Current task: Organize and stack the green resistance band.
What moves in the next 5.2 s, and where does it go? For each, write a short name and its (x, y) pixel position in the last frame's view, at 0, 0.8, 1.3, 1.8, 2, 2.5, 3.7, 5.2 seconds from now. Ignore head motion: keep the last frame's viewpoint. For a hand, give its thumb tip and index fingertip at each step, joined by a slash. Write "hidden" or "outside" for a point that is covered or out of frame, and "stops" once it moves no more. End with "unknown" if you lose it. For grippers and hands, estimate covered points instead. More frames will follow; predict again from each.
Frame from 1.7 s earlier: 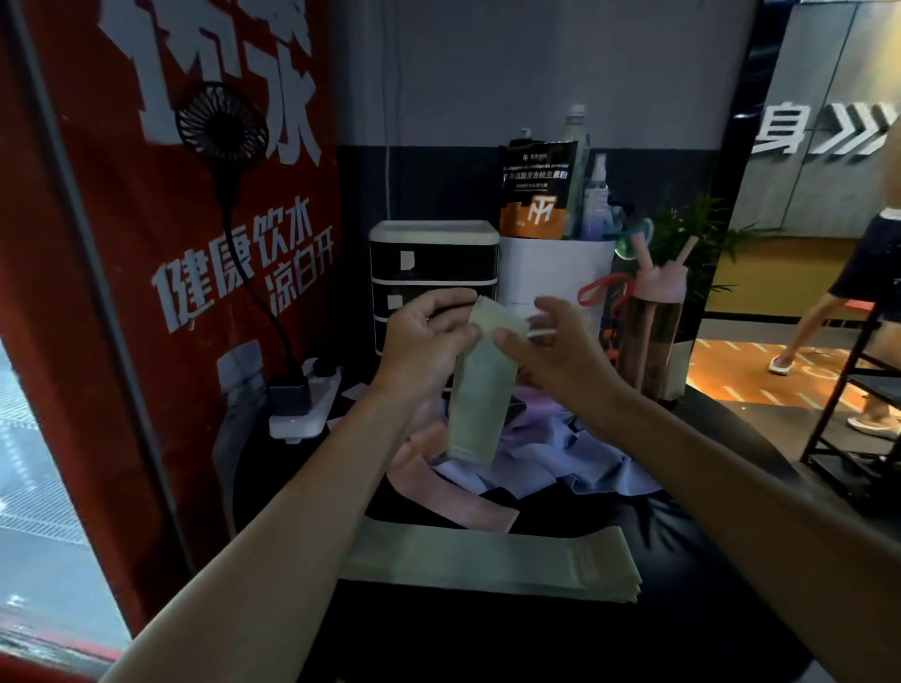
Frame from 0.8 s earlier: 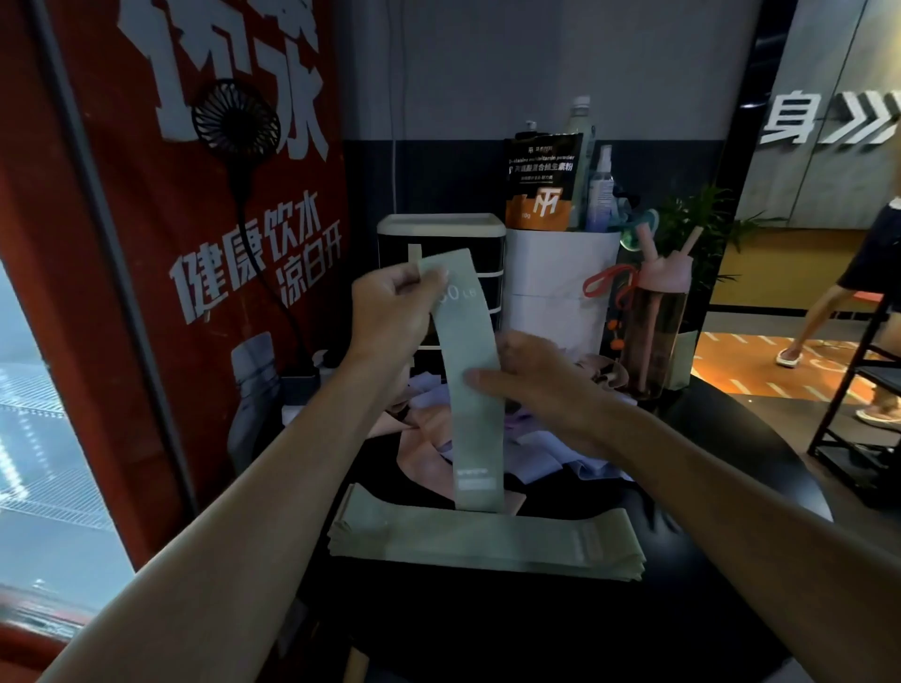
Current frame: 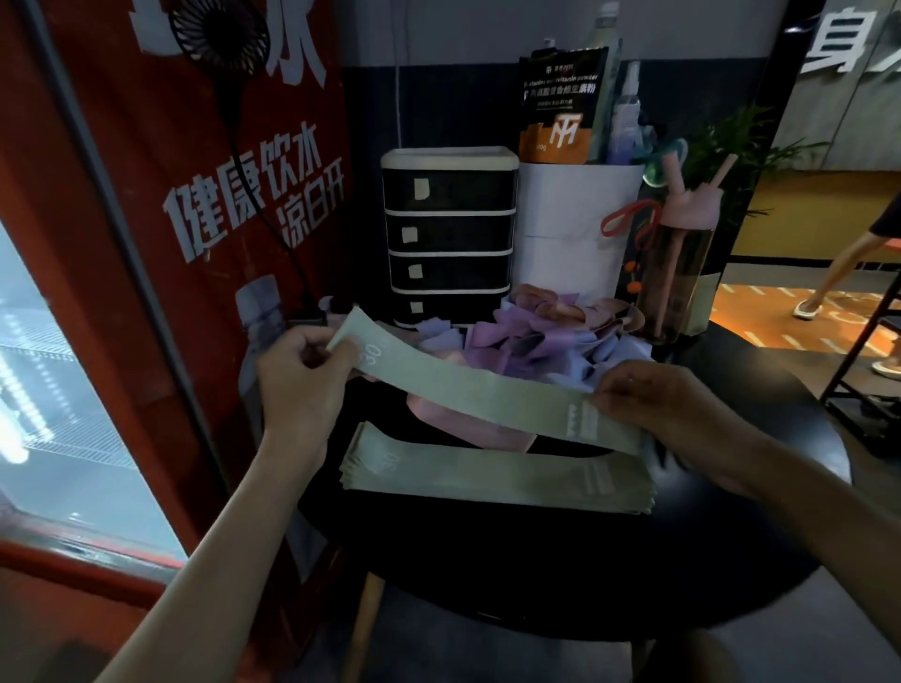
green resistance band: (486, 397) (495, 472) (523, 476) (498, 474) stops
tangle of purple, blue and pink bands: (532, 345) (532, 345) (532, 345) (532, 345) (567, 331) (553, 328) (573, 312) (550, 349)
left hand: (350, 340)/(349, 340) (384, 439)/(378, 401) (504, 493)/(512, 463) (535, 332)/(531, 323) (539, 341)/(527, 342) (511, 341)/(508, 324) (518, 335)/(514, 321) (497, 352)/(482, 306)
right hand: (598, 404)/(594, 410) (597, 455)/(596, 470) (592, 501)/(578, 470) (580, 350)/(576, 340) (555, 314)/(569, 294) (556, 354)/(555, 338) (612, 283)/(610, 286) (554, 341)/(579, 292)

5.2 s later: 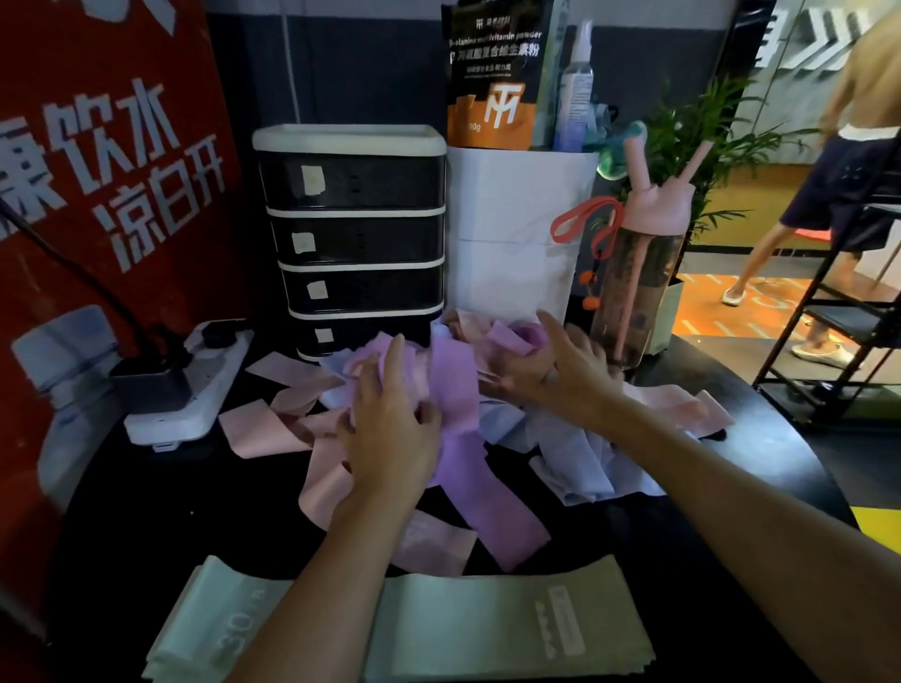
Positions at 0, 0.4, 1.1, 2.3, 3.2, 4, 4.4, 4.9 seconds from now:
stack of green resistance bands: (415, 641) (415, 641) (415, 641) (434, 639) (451, 639) outside outside (202, 682)
tangle of purple, blue and pink bands: (493, 408) (490, 390) (476, 434) (452, 489) stops
left hand: (426, 403)/(402, 340) (450, 379)/(409, 323) (402, 365)/(402, 336) (233, 629)/(256, 557) (245, 658)/(258, 602) (150, 632)/(131, 538) (183, 577)/(154, 361) outside
right hand: (499, 382)/(528, 315) (538, 326)/(537, 308) (508, 446)/(497, 421) (609, 662)/(585, 570) (633, 639)/(628, 599) outside/(606, 682) (179, 637)/(242, 443) outside/(79, 303)

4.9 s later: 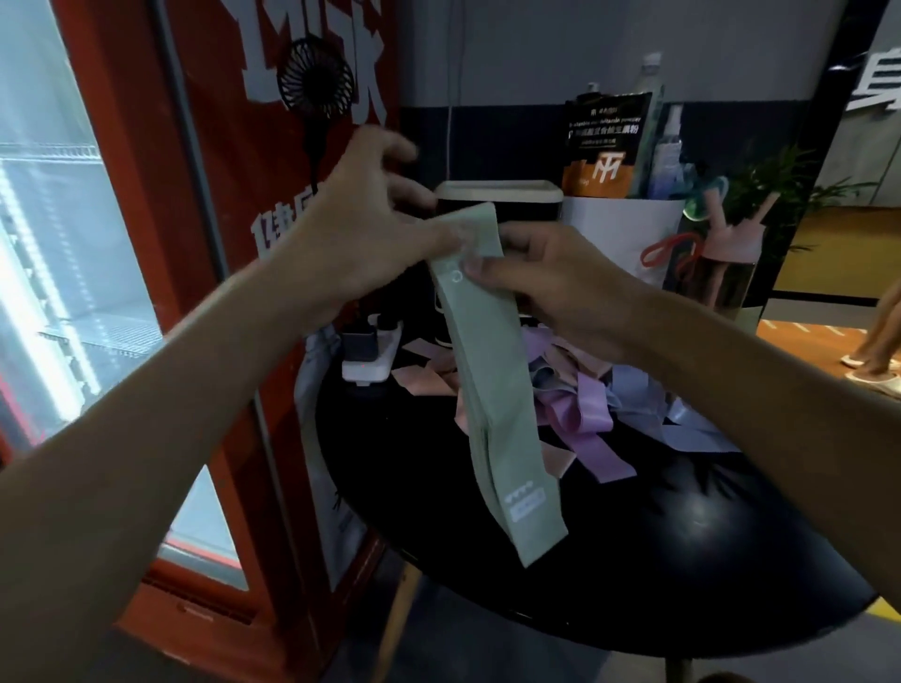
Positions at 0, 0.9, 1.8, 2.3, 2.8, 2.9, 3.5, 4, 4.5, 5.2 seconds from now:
stack of green resistance bands: (497, 387) (471, 449) (451, 473) (443, 475) (433, 471) (434, 471) (418, 471) (463, 477) (470, 480) (474, 481)
left hand: (475, 238)/(417, 157) (465, 506)/(452, 467) (400, 433)/(409, 413) (430, 420)/(417, 417) (400, 446)/(406, 406) (405, 442)/(408, 408) (385, 455)/(378, 410) (450, 514)/(442, 413) (449, 509)/(448, 414) (447, 518)/(469, 424)
right hand: (463, 267)/(453, 258) (496, 399)/(473, 376) (439, 425)/(431, 430) (434, 449)/(436, 457) (418, 480)/(430, 475) (417, 480)/(429, 471) (407, 495)/(418, 451) (478, 518)/(483, 431) (480, 511)/(472, 417) (494, 515)/(484, 452)

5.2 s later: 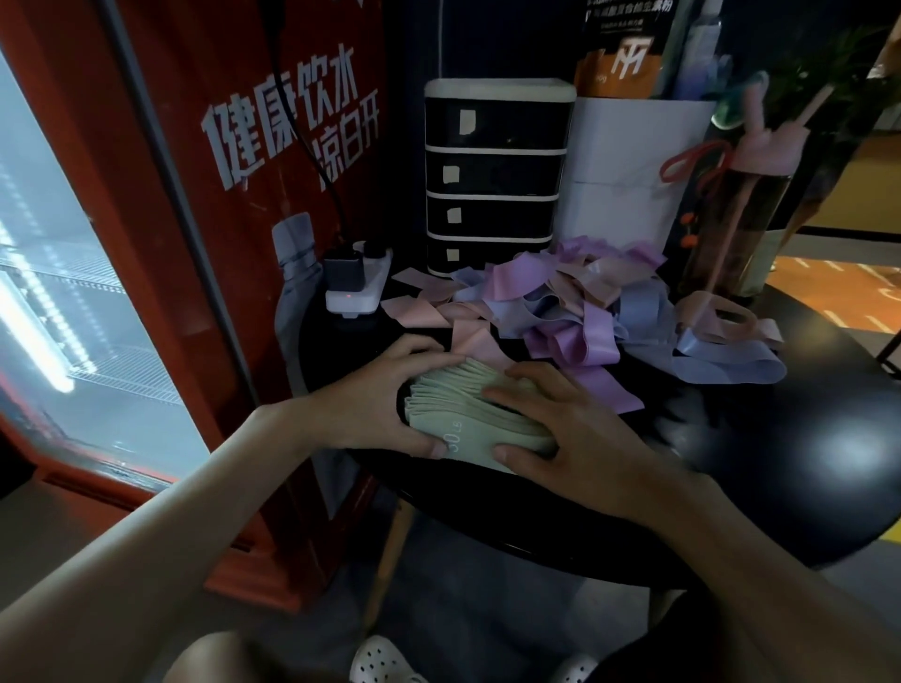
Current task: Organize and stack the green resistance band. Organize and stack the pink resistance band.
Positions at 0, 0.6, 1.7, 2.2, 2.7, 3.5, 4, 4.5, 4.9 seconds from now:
stack of green resistance bands: (472, 415) (479, 418) (399, 357) (369, 357) (365, 355) (373, 362) (379, 365) (378, 341) (378, 341)
pink resistance band: (481, 346) (481, 346) (481, 346) (481, 346) (481, 346) (489, 361) (504, 369) (557, 367) (612, 346)
left hand: (443, 454)/(467, 356) (439, 450)/(479, 365) (375, 289)/(369, 291) (357, 303)/(345, 302) (372, 364)/(374, 348) (381, 370)/(389, 344) (402, 365)/(411, 347) (554, 339)/(563, 311) (607, 261)/(617, 258)
right hand: (494, 451)/(483, 386) (500, 439)/(501, 386) (395, 349)/(423, 352) (371, 388)/(381, 340) (372, 391)/(377, 339) (507, 401)/(505, 371) (553, 393)/(544, 369) (590, 342)/(584, 300) (619, 315)/(640, 281)

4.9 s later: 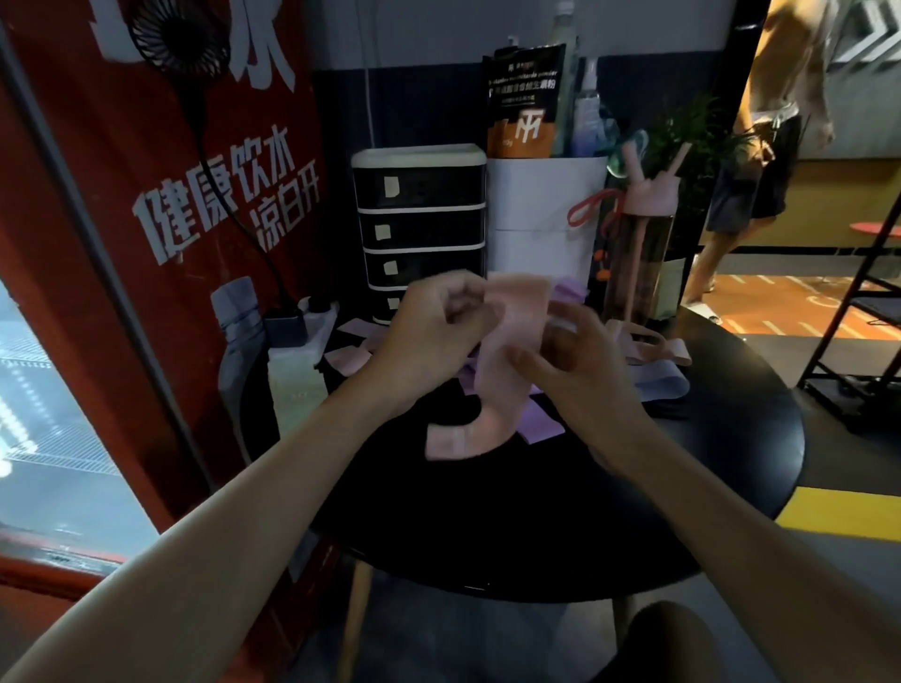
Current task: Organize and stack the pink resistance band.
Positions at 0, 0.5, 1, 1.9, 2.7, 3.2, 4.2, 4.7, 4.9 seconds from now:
pink resistance band: (504, 380) (538, 428) (531, 424) (540, 472) (557, 471) stops
pink resistance band: hidden hidden hidden (531, 320) (554, 308) (542, 307) (528, 359) (519, 368) (533, 364)
left hand: (494, 307)/(502, 304) (441, 304)/(452, 311) (403, 370)/(417, 353) (487, 488)/(505, 482) (546, 332)/(529, 336) (535, 284)/(524, 295) (503, 220)/(526, 227) (477, 297)/(502, 238) (486, 281)/(494, 221)
right hand: (511, 352)/(527, 320) (533, 393)/(518, 356) (617, 447)/(615, 446) (594, 468)/(594, 469) (578, 446)/(581, 452) (576, 449)/(583, 457) (513, 318)/(520, 316) (495, 320)/(516, 320) (513, 299)/(509, 306)

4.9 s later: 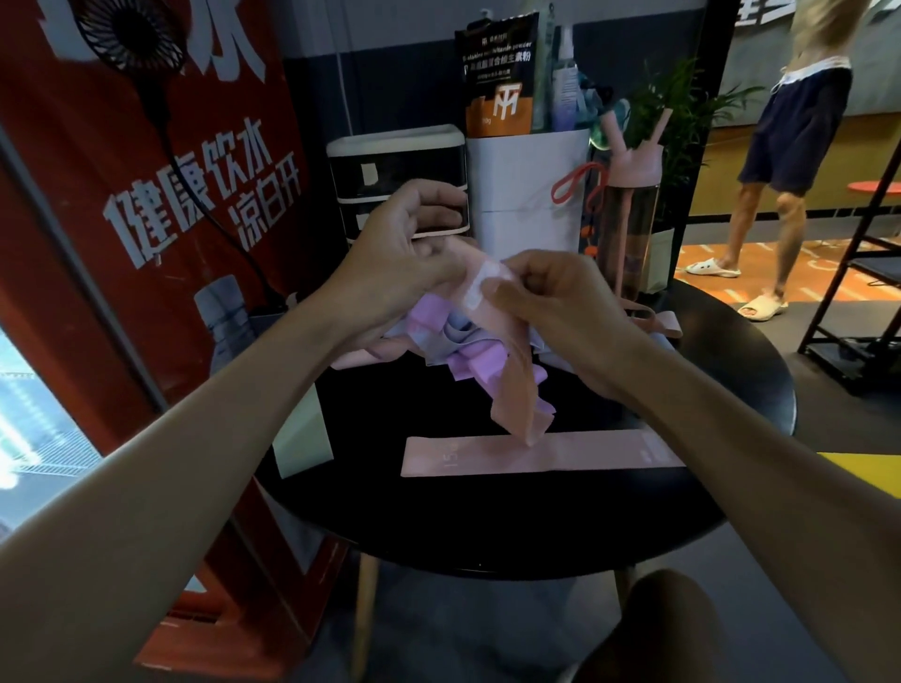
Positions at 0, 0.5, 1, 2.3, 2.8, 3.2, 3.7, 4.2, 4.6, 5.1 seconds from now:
pink resistance band: (512, 345) (511, 310) (536, 350) (550, 452) stops
pink resistance band: hidden hidden (516, 292) (516, 292) (516, 292) (516, 292) (552, 280) (550, 269) (557, 255) (523, 300)
left hand: (460, 264)/(465, 202) (504, 298)/(487, 263) (489, 384)/(501, 361) (469, 474)/(478, 443) (469, 471)/(477, 447) (533, 324)/(530, 323) (535, 303)/(546, 289) (523, 262)/(520, 269) (497, 213)/(516, 204) (456, 199)/(476, 190)
right hand: (489, 281)/(486, 288) (509, 234)/(513, 227) (609, 271)/(624, 259) (660, 455)/(653, 429) (652, 454)/(645, 440) (565, 374)/(571, 333) (559, 385)/(555, 349) (559, 382)/(555, 351) (564, 294)/(572, 271) (518, 247)/(520, 274)

